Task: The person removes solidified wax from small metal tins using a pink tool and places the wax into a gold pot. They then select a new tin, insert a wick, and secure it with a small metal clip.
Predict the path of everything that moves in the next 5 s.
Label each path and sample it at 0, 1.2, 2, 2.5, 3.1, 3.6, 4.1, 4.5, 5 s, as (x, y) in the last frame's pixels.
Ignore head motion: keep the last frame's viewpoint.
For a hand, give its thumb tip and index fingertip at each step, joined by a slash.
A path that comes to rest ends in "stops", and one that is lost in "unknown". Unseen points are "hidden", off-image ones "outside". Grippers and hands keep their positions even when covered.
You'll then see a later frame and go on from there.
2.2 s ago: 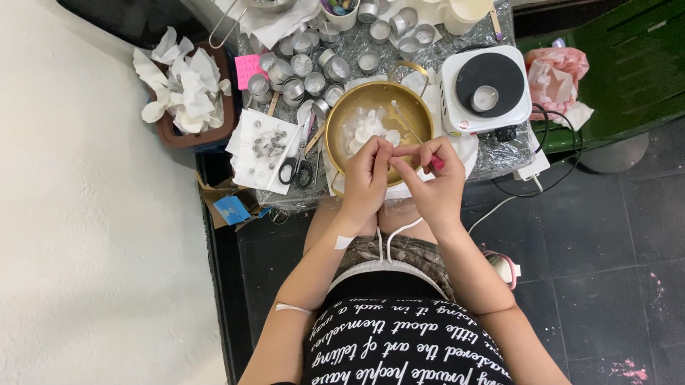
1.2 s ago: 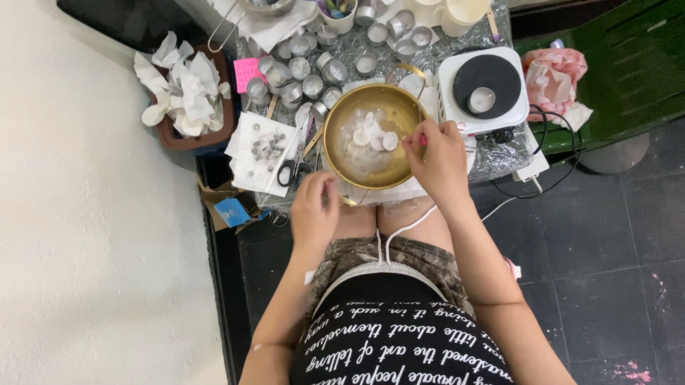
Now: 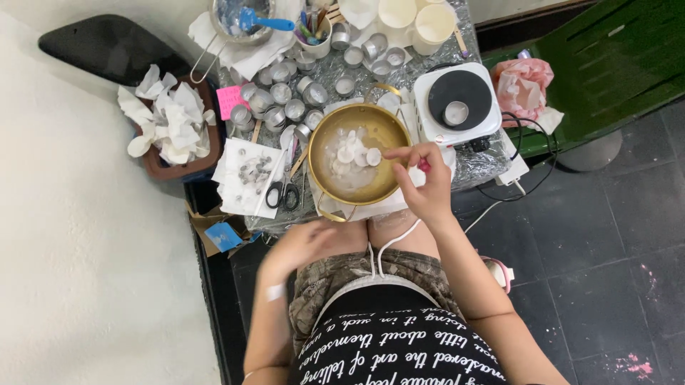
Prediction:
pink-handled metal pick: (410, 161) (508, 118) (484, 108) (491, 110) (487, 107) (497, 110) (494, 112) (506, 115) (506, 131)
metal tweezers: (303, 190) (337, 179) (315, 195) (322, 197) stops
left hand: (332, 234)/(329, 233) (355, 190)/(353, 181) (324, 201)/(315, 186) (331, 203)/(323, 188) (335, 204)/(324, 190) (333, 205)/(323, 192) stops
right hand: (396, 164)/(413, 162) (531, 116)/(511, 117) (487, 100)/(482, 106) (503, 101)/(495, 107) (493, 99)/(487, 107) (508, 102)/(501, 105) (498, 102)/(499, 109) (517, 107)/(511, 111) (522, 128)/(517, 125)

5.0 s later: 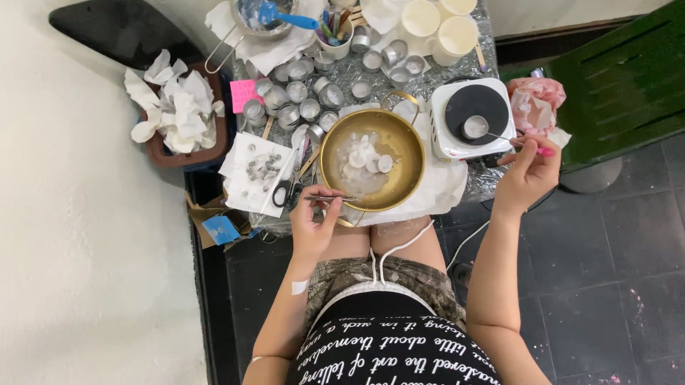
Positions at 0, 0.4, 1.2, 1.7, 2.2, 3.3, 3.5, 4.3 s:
pink-handled metal pick: (516, 142) (503, 138) (456, 167) (409, 181) (416, 178) (422, 177) (426, 177) (420, 179)
metal tweezers: (330, 198) (328, 200) (333, 193) (358, 178) (350, 178) (358, 186) (353, 183) (369, 182)
left hand: (338, 201)/(329, 193) (338, 202)/(329, 195) (341, 196)/(330, 187) (367, 179)/(362, 174) (359, 177)/(354, 174) (365, 186)/(360, 184) (358, 183)/(350, 182) (377, 189)/(374, 191)
right hand: (532, 141)/(527, 137) (510, 134)/(508, 134) (457, 162)/(453, 159) (412, 180)/(409, 177) (425, 178)/(421, 176) (434, 179)/(430, 178) stops

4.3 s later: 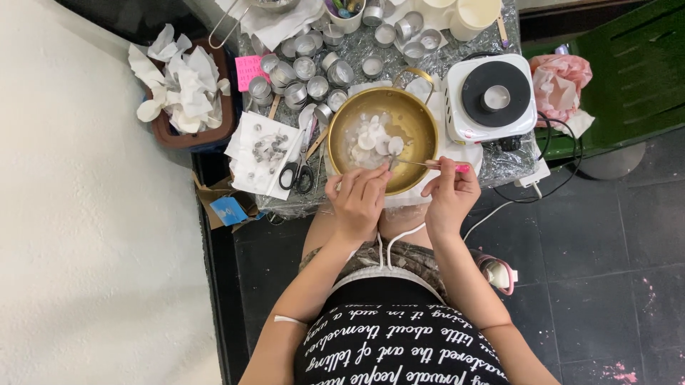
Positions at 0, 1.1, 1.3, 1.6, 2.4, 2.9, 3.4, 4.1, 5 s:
pink-handled metal pick: (433, 165) (415, 177) (416, 173) (424, 160) (417, 178) (417, 176) (427, 165) (431, 172) (428, 176)
metal tweezers: (380, 168) (365, 168) (367, 170) (365, 171) (359, 170) (363, 172) (359, 172) (394, 169) (378, 165)
left hand: (387, 175)/(384, 178) (374, 167)/(364, 169) (375, 167)/(365, 170) (374, 169)/(364, 171) (367, 167)/(360, 168) (371, 170)/(363, 174) (364, 169)/(357, 172) (391, 182)/(391, 181) (372, 178)/(375, 180)
right hand: (449, 161)/(442, 164) (415, 172)/(414, 170) (420, 167)/(417, 166) (429, 155)/(425, 153) (419, 179)/(426, 176) (416, 174)/(420, 171) (431, 168)/(435, 164) (433, 170)/(438, 169) (424, 171)/(429, 171)

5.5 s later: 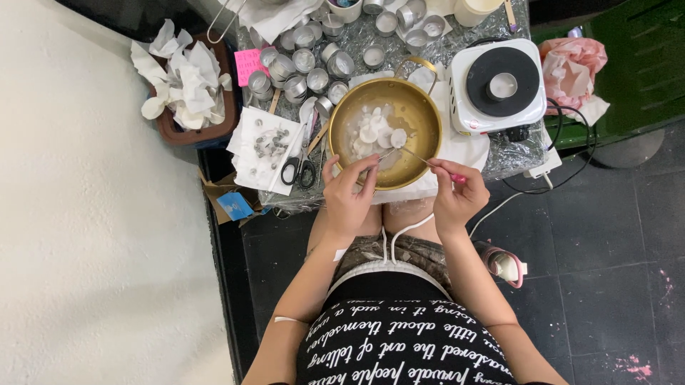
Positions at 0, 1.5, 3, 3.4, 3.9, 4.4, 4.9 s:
metal tweezers: (378, 159) (366, 162) (327, 157) hidden hidden hidden hidden
small metal tealight tin: (374, 57) (374, 57) (374, 57) (374, 57) (374, 57) (451, 53) (542, 48)
left hand: (375, 167)/(373, 162) (367, 167)/(360, 158) (333, 166)/(328, 168) (337, 161)/(328, 162) (330, 160)/(323, 155) (325, 158)/(321, 152) (330, 163)/(326, 156)
right hand: (439, 165)/(447, 165) (450, 161)/(455, 164) (443, 160)/(449, 166) (439, 163)/(445, 158) (384, 78)/(388, 69) (378, 57)/(378, 58) (540, 45)/(556, 33)

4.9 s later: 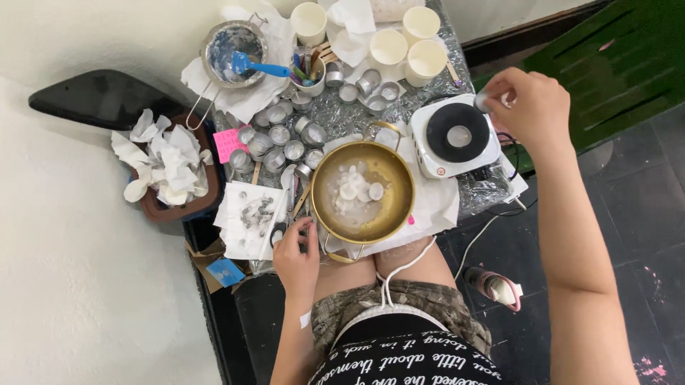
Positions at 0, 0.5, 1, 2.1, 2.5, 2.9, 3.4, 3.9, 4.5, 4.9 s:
small metal tealight tin: (485, 102) (472, 119) stops
left hand: (314, 228)/(309, 222) (323, 231)/(316, 221) (330, 235)/(324, 225) (312, 235)/(315, 224) (322, 234)/(318, 226) (311, 237)/(304, 224) (298, 188)/(289, 177) (289, 142)/(278, 133) (263, 127)/(260, 115) (242, 122)/(246, 105)
right hand: (482, 101)/(492, 90) (479, 121)/(483, 110) (493, 125)/(503, 115) (453, 206)/(468, 198) (415, 221)/(420, 212) (421, 220)/(426, 211) (323, 124)/(314, 117) (297, 115)/(299, 112) (289, 120)/(286, 113) (276, 118)/(271, 115)

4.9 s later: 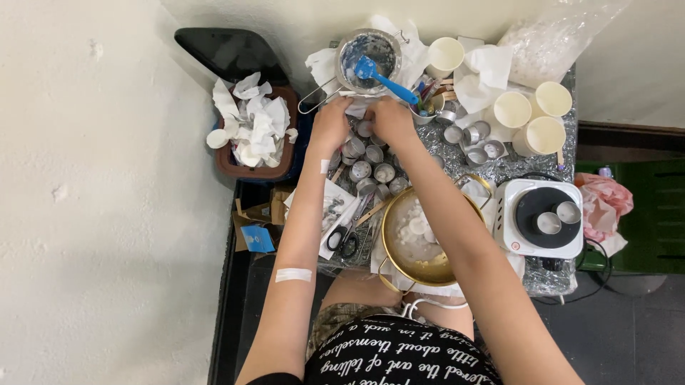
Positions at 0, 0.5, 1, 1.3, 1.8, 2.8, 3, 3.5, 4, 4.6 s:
small metal tealight tin: hidden (386, 137) (449, 133) stops
small metal tealight tin: hidden (335, 114) (359, 124) (363, 138) (362, 121) (356, 125) stops
small metal tealight tin: hidden hidden hidden hidden hidden (395, 154) (396, 151) (403, 149) (410, 139) hidden
left hand: (340, 114)/(350, 100) (331, 126)/(335, 118) (352, 133)/(351, 128) (370, 169)/(369, 147) (361, 135)/(355, 123) (373, 188)/(372, 166) (375, 180)/(379, 163) (369, 173)/(363, 167) (381, 173)/(380, 156) (340, 166)/(327, 137)
right hand: (372, 124)/(368, 119) (398, 130)/(392, 121) (459, 145)/(455, 142) (428, 142)/(431, 141) (384, 151)/(393, 133) (394, 175)/(387, 155) (395, 169)/(387, 151) (396, 159)/(394, 145) (410, 145)/(406, 129) (395, 183)/(399, 162)

